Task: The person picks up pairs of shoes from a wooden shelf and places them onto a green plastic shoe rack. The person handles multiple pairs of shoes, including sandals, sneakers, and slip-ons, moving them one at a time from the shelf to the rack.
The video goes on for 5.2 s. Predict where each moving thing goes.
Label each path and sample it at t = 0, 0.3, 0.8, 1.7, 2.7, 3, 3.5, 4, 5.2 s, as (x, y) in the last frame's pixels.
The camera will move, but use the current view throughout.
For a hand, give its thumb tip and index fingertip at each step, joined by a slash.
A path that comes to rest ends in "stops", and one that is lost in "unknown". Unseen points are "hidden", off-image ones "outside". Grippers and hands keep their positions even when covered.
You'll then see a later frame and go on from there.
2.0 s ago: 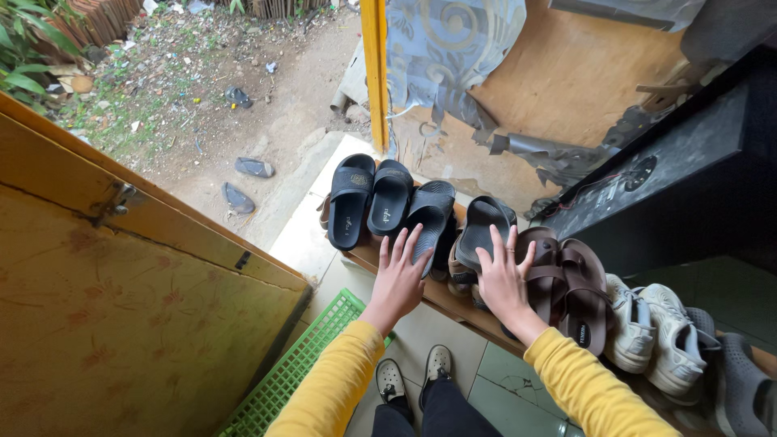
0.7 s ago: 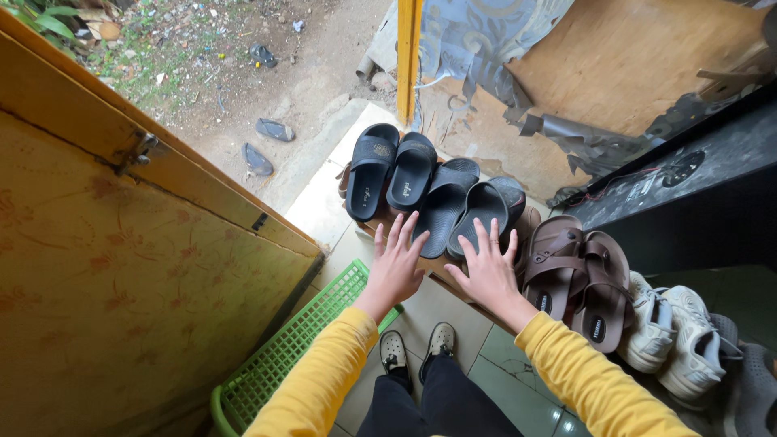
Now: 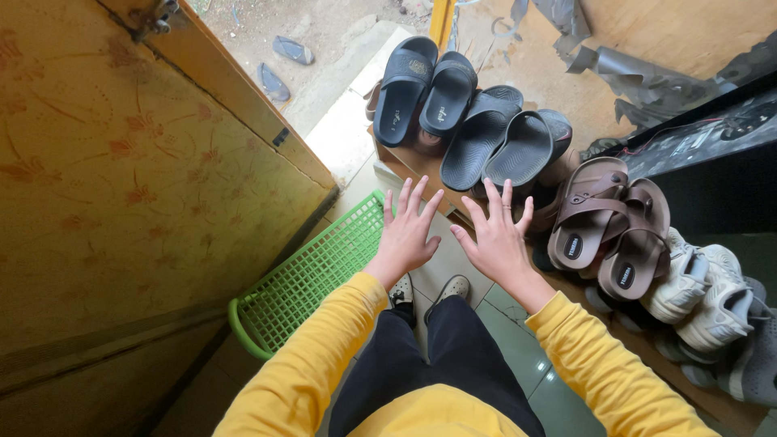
left hand: (437, 241)/(441, 190) (442, 266)/(442, 218) (482, 342)/(473, 298) (413, 308)/(406, 274) (392, 269)/(391, 239) (394, 266)/(392, 234) (409, 248)/(411, 210) (482, 265)/(499, 216) outside/(730, 434)
right hand: (454, 228)/(466, 197) (450, 248)/(458, 215) (495, 326)/(496, 292) (424, 277)/(414, 249) (410, 226)/(390, 212) (402, 236)/(389, 218) (414, 244)/(409, 215) (525, 262)/(537, 224) outside

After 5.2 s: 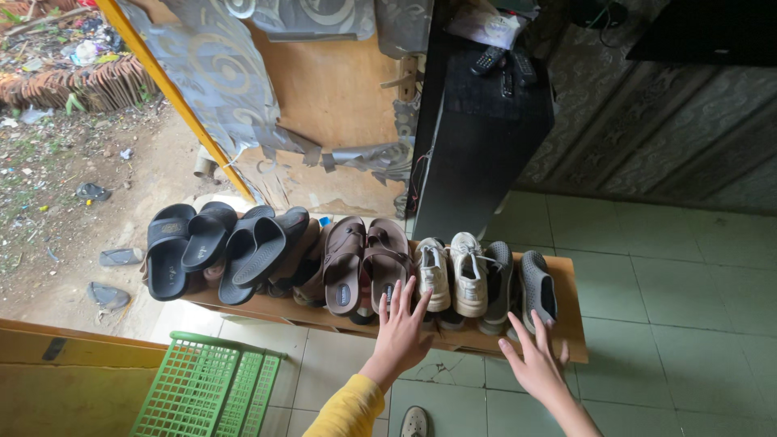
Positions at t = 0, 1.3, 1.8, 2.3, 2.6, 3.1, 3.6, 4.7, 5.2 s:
gray perforated slip-on shoe: (537, 289) (537, 289) (537, 289) (537, 289) (537, 289) (535, 290) (542, 286) (511, 231) (467, 235)
left hand: (430, 340)/(428, 288) (419, 345)/(420, 296) (420, 339)/(421, 292) (485, 342)/(490, 297) (519, 340)/(525, 295) (522, 334)/(521, 292) (523, 329)/(520, 287) (495, 287)/(489, 243) (450, 302)/(438, 258)
right hand: (502, 342)/(511, 314) (468, 325)/(483, 302) (468, 326)/(484, 306) (523, 338)/(540, 320) (542, 334)/(564, 313) (531, 336)/(541, 326) (540, 325)/(546, 318) (523, 281)/(526, 270) (476, 291)/(479, 280)

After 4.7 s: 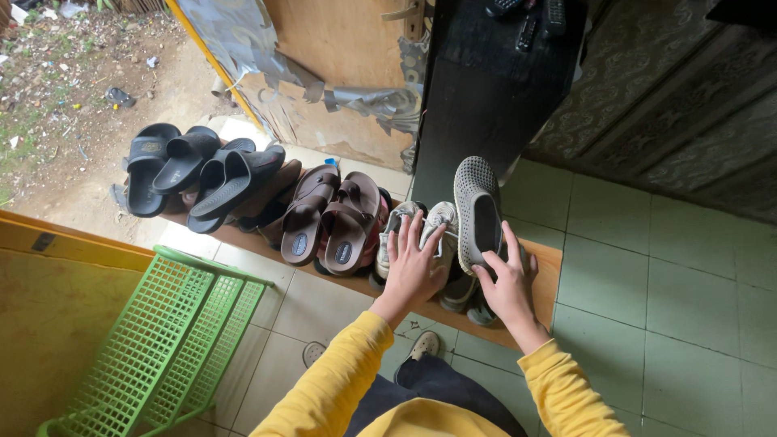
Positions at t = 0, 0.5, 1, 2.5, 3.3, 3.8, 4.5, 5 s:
gray perforated slip-on shoe: (478, 214) (427, 209) (321, 215) (165, 257) (171, 283) (174, 273) (185, 258) (192, 255)
left hand: (441, 270)/(442, 223) (385, 276)/(380, 229) (315, 298)/(311, 252) (199, 283)/(170, 271) (187, 301)/(161, 292) (185, 290)/(164, 279) (192, 280)/(183, 268) (199, 281)/(190, 261)
right hand: (476, 270)/(482, 259) (416, 270)/(423, 260) (313, 285)/(312, 268) (188, 284)/(179, 267) (186, 293)/(171, 284) (178, 281)/(168, 272) (190, 268)/(180, 264) (202, 265)/(195, 260)

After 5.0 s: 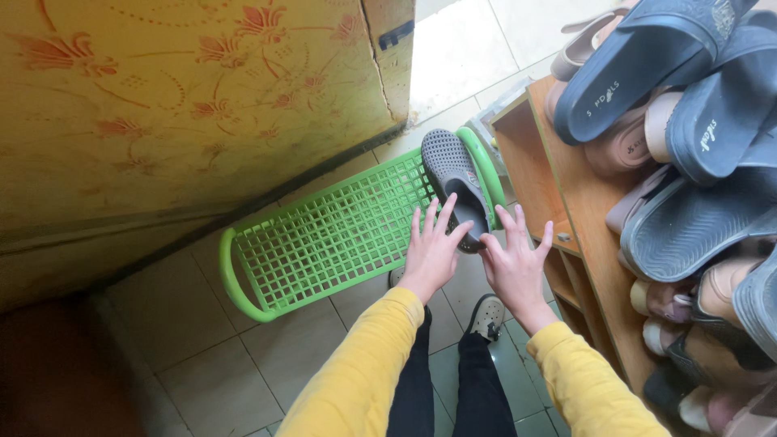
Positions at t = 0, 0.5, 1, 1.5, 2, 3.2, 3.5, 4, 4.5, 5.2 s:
gray perforated slip-on shoe: (455, 186) (452, 184) (430, 201) stops
left hand: (452, 255)/(470, 223) (444, 272)/(463, 225) (446, 276)/(459, 227) (470, 289)/(487, 231) (564, 347)/(635, 294) outside outside outside outside outside
right hand: (482, 251)/(484, 241) (487, 244)/(488, 239) (486, 246)/(487, 226) (484, 266)/(494, 233) (614, 350)/(660, 306) outside outside outside outside outside

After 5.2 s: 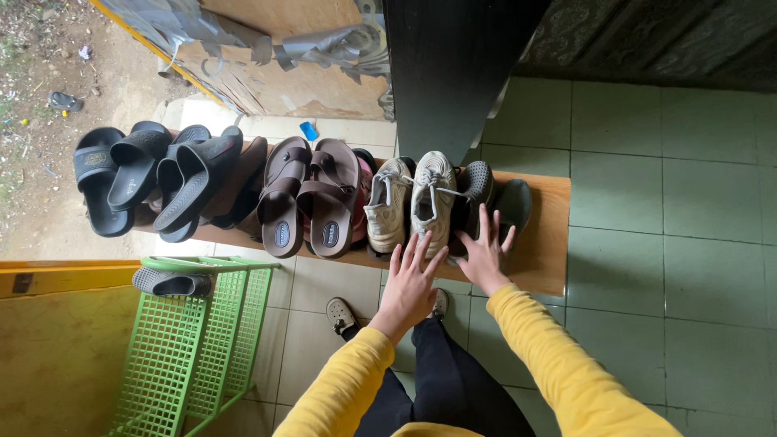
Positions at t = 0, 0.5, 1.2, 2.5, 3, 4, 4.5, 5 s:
gray perforated slip-on shoe: (471, 204) (468, 210) (480, 218) (521, 233) (488, 212) (317, 212) (204, 274) (151, 330)
left hand: (432, 292)/(445, 244) (426, 295)/(431, 247) (429, 296)/(436, 251) (442, 297)/(448, 255) (443, 287)/(450, 235) (355, 282)/(337, 259) (268, 324)/(243, 307) (222, 362)/(192, 350)
right hand: (456, 260)/(456, 235) (460, 265)/(463, 241) (472, 265)/(475, 255) (492, 267)/(500, 264) (471, 260)/(475, 254) (362, 272)/(356, 261) (269, 320)/(260, 308) (215, 363)/(201, 350)

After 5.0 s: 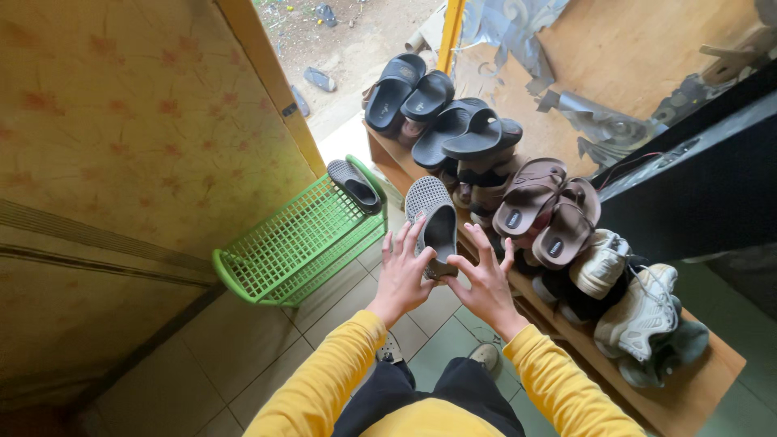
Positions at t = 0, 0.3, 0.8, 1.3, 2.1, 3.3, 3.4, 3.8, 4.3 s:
gray perforated slip-on shoe: (432, 222) (393, 225) (364, 209) (350, 187) (338, 170) (342, 188) stops
left hand: (437, 282)/(433, 257) (405, 277)/(398, 257) (382, 254)/(373, 233) (357, 228)/(350, 203) (350, 216)/(342, 194) (365, 231)/(344, 197) (367, 227)/(345, 190) (386, 216)/(367, 169) (414, 243)/(410, 190)
right hand: (443, 279)/(449, 264) (414, 274)/(415, 257) (389, 249)/(387, 227) (373, 216)/(364, 203) (364, 197)/(359, 189) (383, 215)/(378, 195) (386, 212)/(380, 189) (394, 189)/(397, 153) (444, 204)/(464, 165)

